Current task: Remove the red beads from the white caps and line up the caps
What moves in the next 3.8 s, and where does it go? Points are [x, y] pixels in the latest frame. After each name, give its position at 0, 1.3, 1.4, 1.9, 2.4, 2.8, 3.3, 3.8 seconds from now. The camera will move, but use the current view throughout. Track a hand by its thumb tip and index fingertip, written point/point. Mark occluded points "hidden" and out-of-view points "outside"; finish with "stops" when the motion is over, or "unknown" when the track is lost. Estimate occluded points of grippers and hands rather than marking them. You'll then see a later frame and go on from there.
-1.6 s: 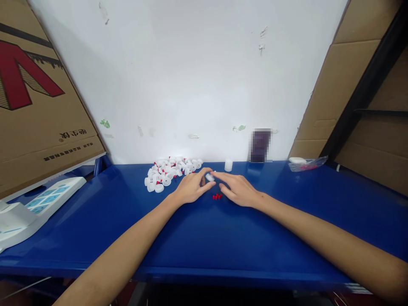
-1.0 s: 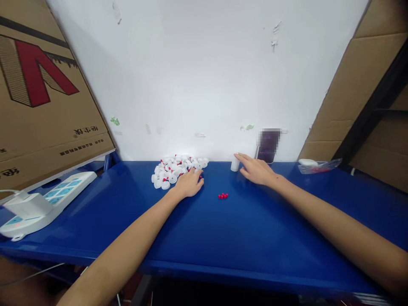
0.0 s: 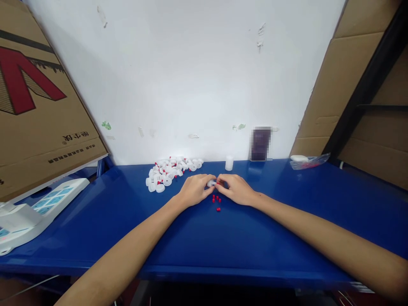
small red bead: [219, 209] hidden hidden [225, 185] [220, 197] hidden hidden hidden
right hand: [217, 185]/[218, 187] [209, 234]/[213, 231] [208, 235]/[213, 233] [228, 188]/[227, 188] [221, 193]/[232, 199] [225, 192]/[230, 198] [221, 184]/[224, 191] [213, 186]/[220, 188]

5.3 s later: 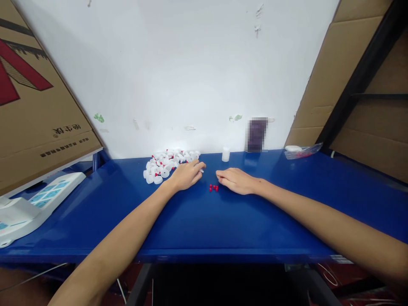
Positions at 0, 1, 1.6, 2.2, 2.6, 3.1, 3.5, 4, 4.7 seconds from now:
white plastic nozzle cap: [201, 170] [200, 174] [211, 175] [230, 169] [228, 167] [234, 160] stops
left hand: [200, 172]/[204, 170] [201, 175]/[204, 175] [216, 178]/[215, 171] [193, 169]/[190, 163] [192, 169]/[191, 163] [195, 169]/[194, 165] [191, 172]/[199, 168] [195, 168]/[193, 161] [207, 164]/[213, 166]
right hand: [220, 179]/[224, 183] [220, 186]/[221, 188] [215, 169]/[222, 177] [230, 161]/[231, 164] [234, 165]/[228, 162] [239, 161]/[236, 155] [238, 161]/[236, 151] [229, 167]/[231, 163] [220, 174]/[215, 169]

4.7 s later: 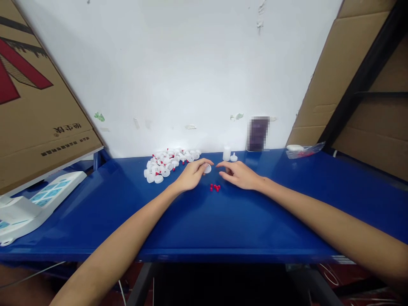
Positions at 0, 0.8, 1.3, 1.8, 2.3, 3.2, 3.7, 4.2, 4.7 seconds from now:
white plastic nozzle cap: [207, 168] [212, 166] [203, 167] [194, 167] [198, 175] [199, 175] [202, 171] [205, 167] [218, 156]
small red bead: hidden hidden hidden [223, 174] [220, 179] [217, 184] hidden hidden hidden
left hand: [208, 163]/[213, 165] [220, 172]/[211, 175] [215, 173]/[207, 180] [202, 164]/[192, 173] [208, 176]/[194, 180] [208, 176]/[195, 180] [211, 173]/[204, 173] [212, 171]/[207, 167] [206, 169]/[205, 156]
right hand: [221, 173]/[215, 168] [217, 173]/[222, 178] [210, 179]/[209, 188] [225, 177]/[228, 179] [223, 182]/[226, 184] [221, 185]/[221, 188] [218, 176]/[208, 168] [216, 180]/[203, 165] [226, 166]/[217, 152]

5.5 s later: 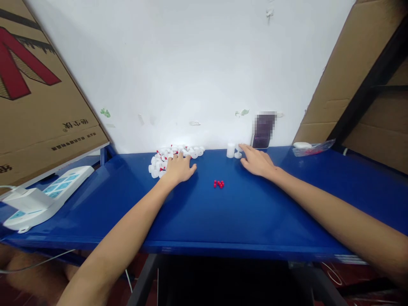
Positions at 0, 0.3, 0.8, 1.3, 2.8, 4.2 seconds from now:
white plastic nozzle cap: hidden hidden [195, 164] [200, 166] hidden [204, 168]
left hand: [196, 164]/[188, 160] [197, 164]/[192, 161] [191, 169]/[198, 167] [199, 170]/[204, 168] [216, 169]/[215, 174] [206, 167]/[208, 171]
right hand: [244, 157]/[239, 145] [242, 159]/[236, 148] [242, 159]/[236, 149] [242, 160]/[236, 150] [219, 173]/[222, 179] [227, 179]/[232, 183]

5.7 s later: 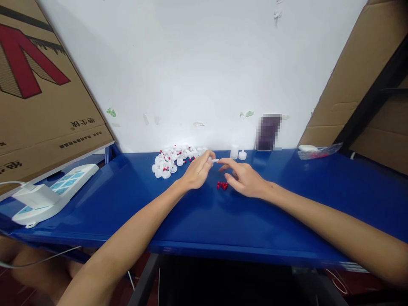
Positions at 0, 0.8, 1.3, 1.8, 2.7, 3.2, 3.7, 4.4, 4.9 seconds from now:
white plastic nozzle cap: [212, 161] [248, 145] [242, 149] stops
white plastic nozzle cap: hidden hidden hidden hidden [198, 165] [204, 168] [216, 167] [217, 170] [218, 171]
small red bead: hidden hidden hidden hidden hidden [212, 173] [225, 169] stops
left hand: [213, 159]/[216, 161] [207, 156]/[208, 164] [210, 162]/[203, 173] [205, 164]/[200, 176] [202, 167]/[201, 168] [207, 163]/[209, 169] [216, 166]/[219, 172] [219, 174]/[222, 173] [222, 174]/[225, 171]
right hand: [227, 176]/[216, 163] [249, 152]/[245, 141] [243, 155]/[240, 144] [242, 156]/[239, 146] [245, 155]/[244, 148] [231, 167]/[227, 169] [224, 170]/[226, 170] [223, 167]/[228, 173] [223, 169]/[231, 174]

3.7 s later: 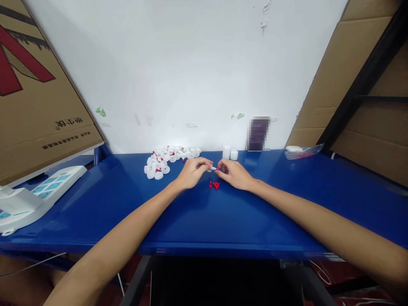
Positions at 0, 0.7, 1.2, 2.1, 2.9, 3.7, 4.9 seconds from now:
small red bead: [217, 169] [217, 166] [218, 166] hidden hidden [221, 179] hidden
left hand: [208, 167]/[211, 172] [211, 175]/[214, 173] [214, 174]/[217, 171] [205, 164]/[210, 161] [209, 170]/[206, 170] [213, 178]/[202, 179] [213, 172]/[208, 171]
right hand: [216, 171]/[218, 171] [214, 168]/[220, 173] [215, 169]/[222, 174] [221, 162]/[229, 172] [222, 175]/[229, 182] [224, 181]/[224, 183] [223, 178]/[205, 165]

